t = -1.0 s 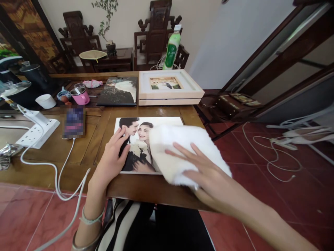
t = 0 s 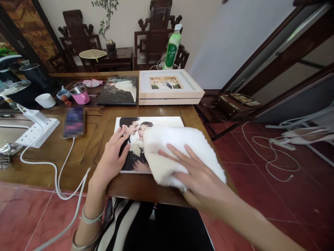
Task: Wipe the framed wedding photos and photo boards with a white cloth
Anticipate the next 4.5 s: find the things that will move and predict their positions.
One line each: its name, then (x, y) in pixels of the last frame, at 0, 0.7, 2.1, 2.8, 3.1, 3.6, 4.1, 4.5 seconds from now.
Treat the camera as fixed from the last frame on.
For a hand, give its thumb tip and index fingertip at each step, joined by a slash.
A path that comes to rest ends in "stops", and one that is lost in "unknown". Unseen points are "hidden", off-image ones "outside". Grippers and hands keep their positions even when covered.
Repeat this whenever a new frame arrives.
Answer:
white fluffy cloth: (183, 156) (174, 135) (167, 163) (163, 145) (183, 156) (163, 131) (189, 158) (163, 126)
left hand: (130, 144)/(132, 133) (130, 144)/(132, 134) (127, 143)/(131, 132) (126, 142)/(130, 130) (126, 143)/(130, 131) (123, 140)/(127, 126) (128, 144)/(129, 132) (129, 144)/(132, 133)
right hand: (189, 183)/(169, 181) (171, 157)/(155, 153) (178, 191)/(151, 185) (169, 171)/(148, 169) (198, 183)/(179, 185) (157, 152)/(142, 147) (199, 191)/(178, 191) (158, 142)/(142, 137)

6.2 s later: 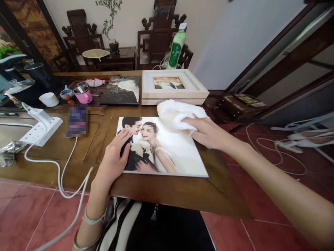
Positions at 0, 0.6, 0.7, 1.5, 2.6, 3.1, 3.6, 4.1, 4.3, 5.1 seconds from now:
white fluffy cloth: (182, 116) (200, 166) (197, 163) (196, 173) (174, 175) (163, 121) (175, 172) (166, 132) (166, 129) (170, 146)
right hand: (184, 129)/(176, 132) (213, 196)/(202, 204) (211, 192)/(195, 197) (204, 203)/(188, 207) (185, 209)/(158, 202) (158, 138)/(145, 134) (184, 205)/(161, 202) (168, 152)/(149, 146) (166, 150)/(150, 143) (177, 169)/(157, 167)

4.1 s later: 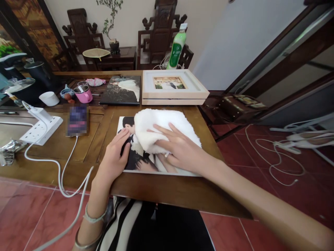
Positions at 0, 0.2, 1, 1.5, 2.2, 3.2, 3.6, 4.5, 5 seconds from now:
white fluffy cloth: (167, 132) (167, 129) (172, 145) (171, 140) (175, 139) (176, 135) (177, 143) (174, 140) (176, 151)
right hand: (169, 152)/(150, 146) (168, 149)/(151, 143) (178, 169)/(158, 166) (171, 164)/(156, 160) (176, 161)/(161, 160) (173, 156)/(161, 154) (174, 167)/(160, 165) (172, 162)/(161, 161) (179, 178)/(165, 176)

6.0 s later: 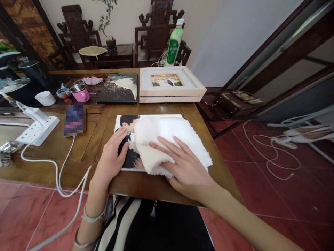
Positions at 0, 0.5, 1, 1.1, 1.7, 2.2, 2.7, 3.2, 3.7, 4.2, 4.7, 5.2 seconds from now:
white fluffy cloth: (171, 146) (170, 146) (168, 154) (171, 141) (168, 160) (179, 115) (195, 171) (177, 113) (199, 169) (179, 119) (193, 146) (187, 137)
right hand: (174, 170)/(157, 168) (175, 172)/(159, 171) (174, 177)/(159, 180) (175, 162)/(158, 162) (179, 187)/(151, 183) (180, 131)/(167, 130) (211, 203)/(200, 213) (179, 128)/(169, 127) (210, 201)/(207, 211) (183, 138)/(173, 137) (198, 175)/(192, 180) (193, 160)/(184, 162)

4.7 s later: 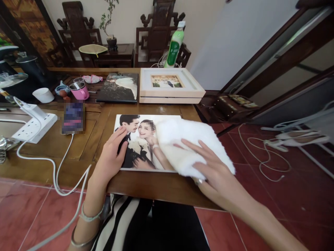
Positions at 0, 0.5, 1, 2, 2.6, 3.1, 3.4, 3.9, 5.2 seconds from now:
white fluffy cloth: (193, 146) (187, 138) (184, 129) (174, 120) (173, 149) (165, 126) (171, 169) (159, 116) (161, 138)
right hand: (197, 175)/(191, 180) (192, 160)/(183, 162) (184, 150)/(175, 151) (173, 139)/(162, 138) (174, 173)/(157, 170) (160, 146)/(147, 140) (180, 201)/(159, 198) (156, 131)/(142, 126) (161, 159)/(143, 152)

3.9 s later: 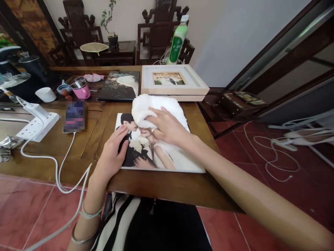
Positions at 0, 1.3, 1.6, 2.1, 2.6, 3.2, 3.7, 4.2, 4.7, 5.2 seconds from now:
white fluffy cloth: (159, 114) (162, 137) (169, 161) (162, 124) (165, 149) (162, 127) (163, 140) (166, 125) (168, 152) (168, 131)
right hand: (156, 130)/(143, 125) (161, 159)/(144, 151) (187, 190)/(158, 185) (155, 142)/(142, 135) (176, 174)/(152, 169) (158, 147)/(144, 140) (169, 163)/(148, 158) (161, 145)/(150, 140) (175, 180)/(159, 180) (167, 153)/(155, 150)

